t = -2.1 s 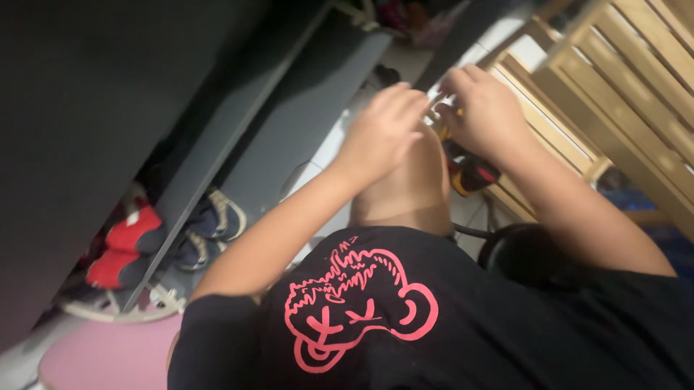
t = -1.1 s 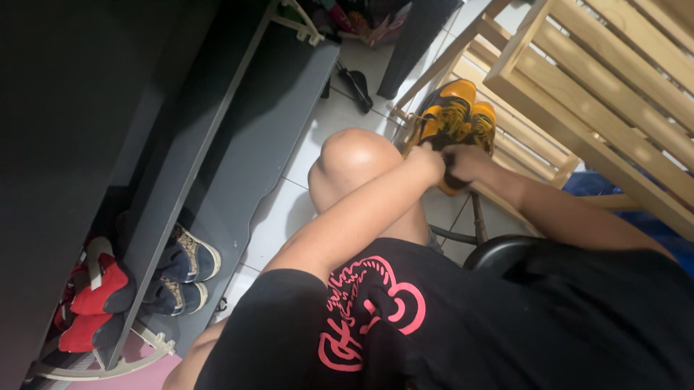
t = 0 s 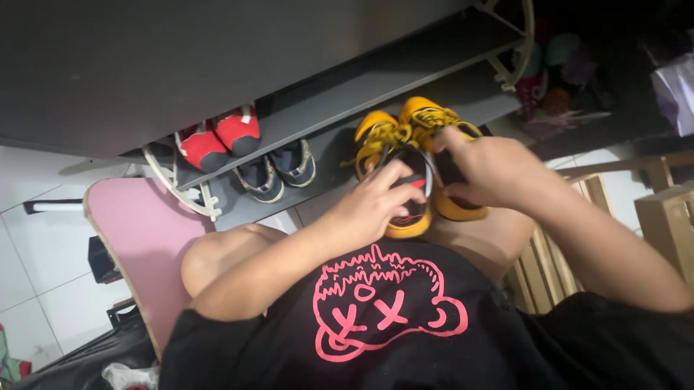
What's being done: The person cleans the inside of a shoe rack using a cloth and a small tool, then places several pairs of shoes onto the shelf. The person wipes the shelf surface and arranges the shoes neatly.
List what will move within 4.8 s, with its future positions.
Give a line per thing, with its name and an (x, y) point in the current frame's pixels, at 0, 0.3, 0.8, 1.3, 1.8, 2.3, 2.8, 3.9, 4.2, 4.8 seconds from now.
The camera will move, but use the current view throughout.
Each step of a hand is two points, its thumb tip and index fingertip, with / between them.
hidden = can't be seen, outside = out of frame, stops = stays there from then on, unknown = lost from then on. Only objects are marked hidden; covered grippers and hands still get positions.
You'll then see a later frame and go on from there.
yellow and black sneaker: (393, 171) (361, 155) (364, 144) (367, 139) (370, 144) (385, 138) (426, 156) stops
yellow and black sneaker: (445, 154) (413, 138) (401, 122) (408, 121) (409, 119) (422, 112) (464, 145) stops
left hand: (407, 213)/(421, 198) (375, 190)/(382, 179) (369, 154)/(377, 147) (372, 159)/(374, 137) (368, 152)/(374, 133) (375, 151)/(380, 131) (538, 120)/(569, 95) outside outside (611, 206)/outside
right hand: (448, 194)/(444, 146) (411, 170)/(404, 146) (390, 139)/(392, 133) (404, 153)/(407, 137) (389, 132)/(390, 117) (392, 134)/(386, 113) (563, 109)/(595, 68) unknown

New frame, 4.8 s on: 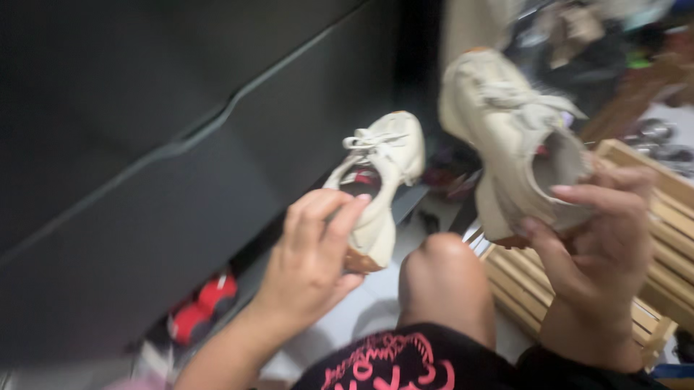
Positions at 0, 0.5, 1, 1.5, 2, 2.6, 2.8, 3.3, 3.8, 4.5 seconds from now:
yellow and black sneaker: (271, 266) (271, 266) (271, 266) (271, 266) (271, 266) (262, 281) (269, 280) (252, 297) (252, 301) (266, 286)
yellow and black sneaker: (296, 249) (296, 249) (296, 249) (296, 249) (296, 249) (297, 256) (311, 248) (297, 265) (298, 263) (320, 255)
cream sneaker: (374, 186) (91, 389) (190, 305) (314, 234) (353, 196) (309, 249) stops
cream sneaker: (515, 146) (277, 267) (292, 232) (399, 199) (390, 170) (360, 216) stops
left hand: (357, 276)/(360, 199) (233, 372)/(200, 316) (292, 304)/(263, 260) (373, 257)/(373, 228) (399, 217)/(399, 195) (290, 280)/(273, 262) (299, 278)/(283, 257) (287, 288)/(277, 287) (279, 289)/(273, 286) (303, 272)/(297, 257)
right hand: (519, 224)/(557, 199) (324, 272)/(310, 245) (323, 243)/(306, 221) (424, 206)/(409, 177) (410, 186)/(397, 171) (336, 265)/(318, 242) (325, 254)/(321, 233) (313, 265)/(305, 262) (309, 279)/(302, 262) (328, 267)/(314, 247)

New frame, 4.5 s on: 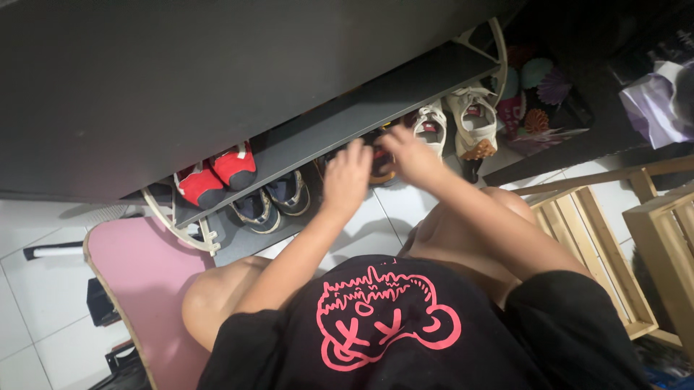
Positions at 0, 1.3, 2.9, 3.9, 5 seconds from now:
yellow and black sneaker: (338, 165) (346, 178) stops
cream sneaker: (427, 130) (410, 132) (415, 130) stops
cream sneaker: (474, 121) (456, 115) (451, 120) stops
black strappy heeled sandal: hidden hidden outside (315, 154) (388, 97)
black strappy heeled sandal: hidden hidden outside (386, 122) (439, 74)
left hand: (363, 167)/(364, 149) (465, 129)/(472, 119) outside (327, 215)/(345, 189) (400, 121)/(413, 109)
right hand: (388, 170)/(383, 145) (470, 126)/(470, 97) outside (394, 177)/(386, 169) (449, 107)/(430, 95)

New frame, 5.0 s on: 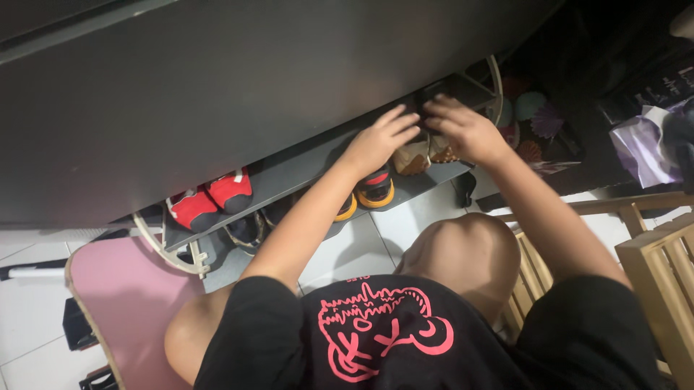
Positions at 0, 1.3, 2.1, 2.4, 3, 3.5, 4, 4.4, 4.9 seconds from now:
black strappy heeled sandal: (390, 121) (409, 107) (403, 111) (396, 112) (401, 115) (362, 136) stops
black strappy heeled sandal: (439, 103) (464, 86) (442, 95) (438, 96) (443, 101) (398, 113) (390, 114) (394, 130) (394, 130)
left hand: (400, 144)/(414, 133) (406, 129)/(392, 100) (407, 133)/(392, 104) (411, 117)/(393, 105) (409, 118)/(394, 107) (354, 151)/(354, 122) (257, 213)/(253, 189) (263, 242)/(257, 214) (298, 242)/(300, 216)
right hand: (448, 134)/(430, 121) (444, 107)/(462, 92) (427, 108)/(442, 91) (430, 108)/(441, 89) (436, 114)/(449, 106) (389, 136)/(383, 118) (392, 128)/(388, 127) (379, 145)/(378, 123) (332, 228)/(331, 225)

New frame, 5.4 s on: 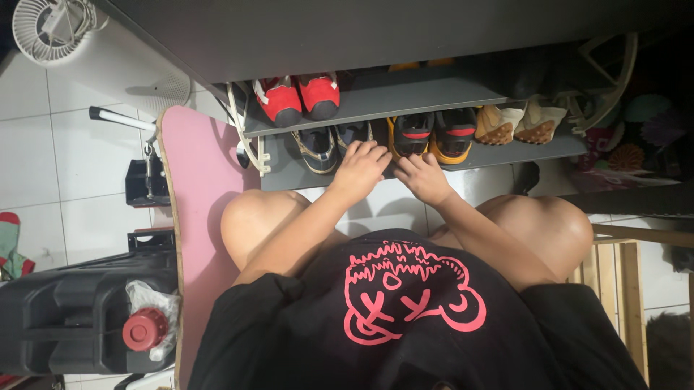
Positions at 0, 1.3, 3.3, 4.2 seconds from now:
dark gray tilt-out cabinet door: (380, 30) (380, 30) hidden (374, 11)
left hand: (380, 178)/(388, 155) (378, 175)/(391, 161) (394, 159)/(402, 151) (395, 166)/(398, 167)
right hand: (404, 178)/(400, 174) (410, 163)/(409, 159) unknown

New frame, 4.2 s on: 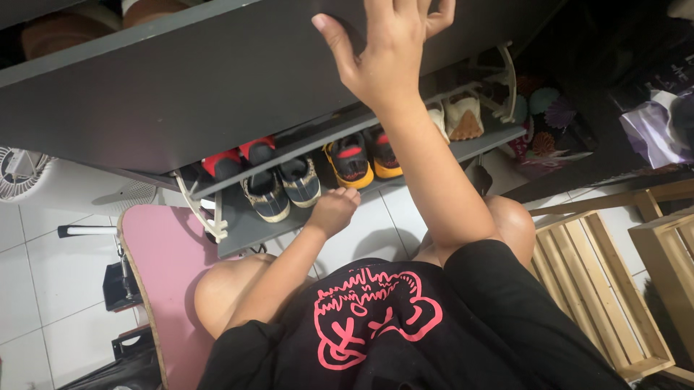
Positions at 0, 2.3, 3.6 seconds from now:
gray tilt-out shoe drawer with divider: (363, 165) (346, 144) (349, 135)
dark gray tilt-out cabinet door: (282, 81) (260, 81) hidden
left hand: (349, 205)/(352, 205) (330, 155)/(335, 137) (325, 134)/(328, 128)

